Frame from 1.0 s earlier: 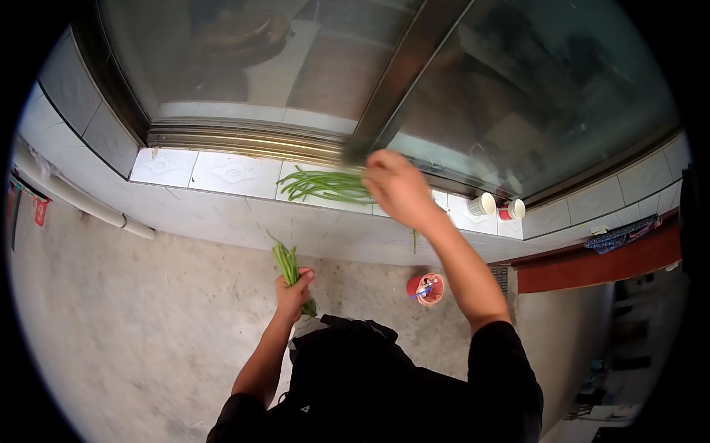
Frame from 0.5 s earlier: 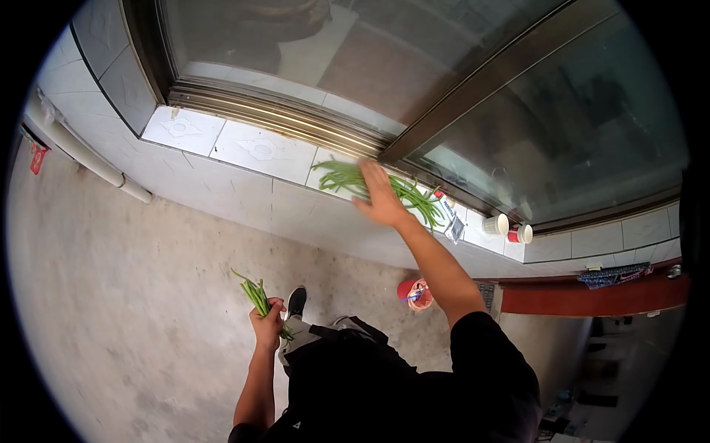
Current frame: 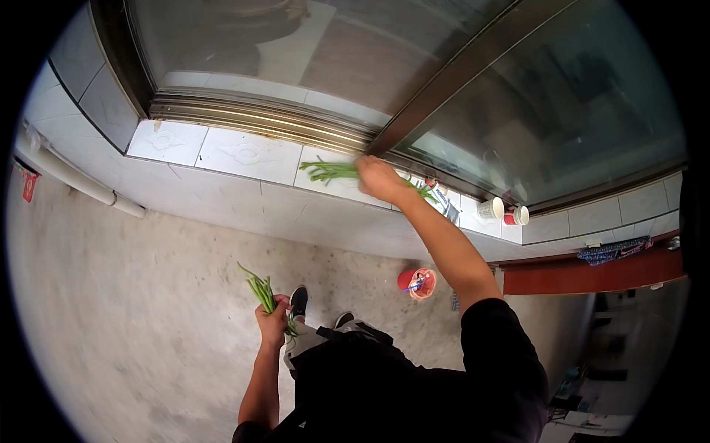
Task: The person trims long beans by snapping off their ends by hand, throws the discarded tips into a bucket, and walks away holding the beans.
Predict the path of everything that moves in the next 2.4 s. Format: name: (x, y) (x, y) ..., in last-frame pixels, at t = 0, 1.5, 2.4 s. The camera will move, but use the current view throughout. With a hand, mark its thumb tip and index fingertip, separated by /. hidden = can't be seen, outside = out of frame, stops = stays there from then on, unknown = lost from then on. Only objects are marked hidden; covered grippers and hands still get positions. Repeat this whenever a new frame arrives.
bunch of green long beans: (268, 302) (488, 383) hidden
bunch of green long beans: (366, 174) (487, 417) hidden
left hand: (285, 300)/(287, 299) (491, 384)/(486, 387) unknown
right hand: (365, 180)/(360, 169) (487, 416)/(485, 416) unknown

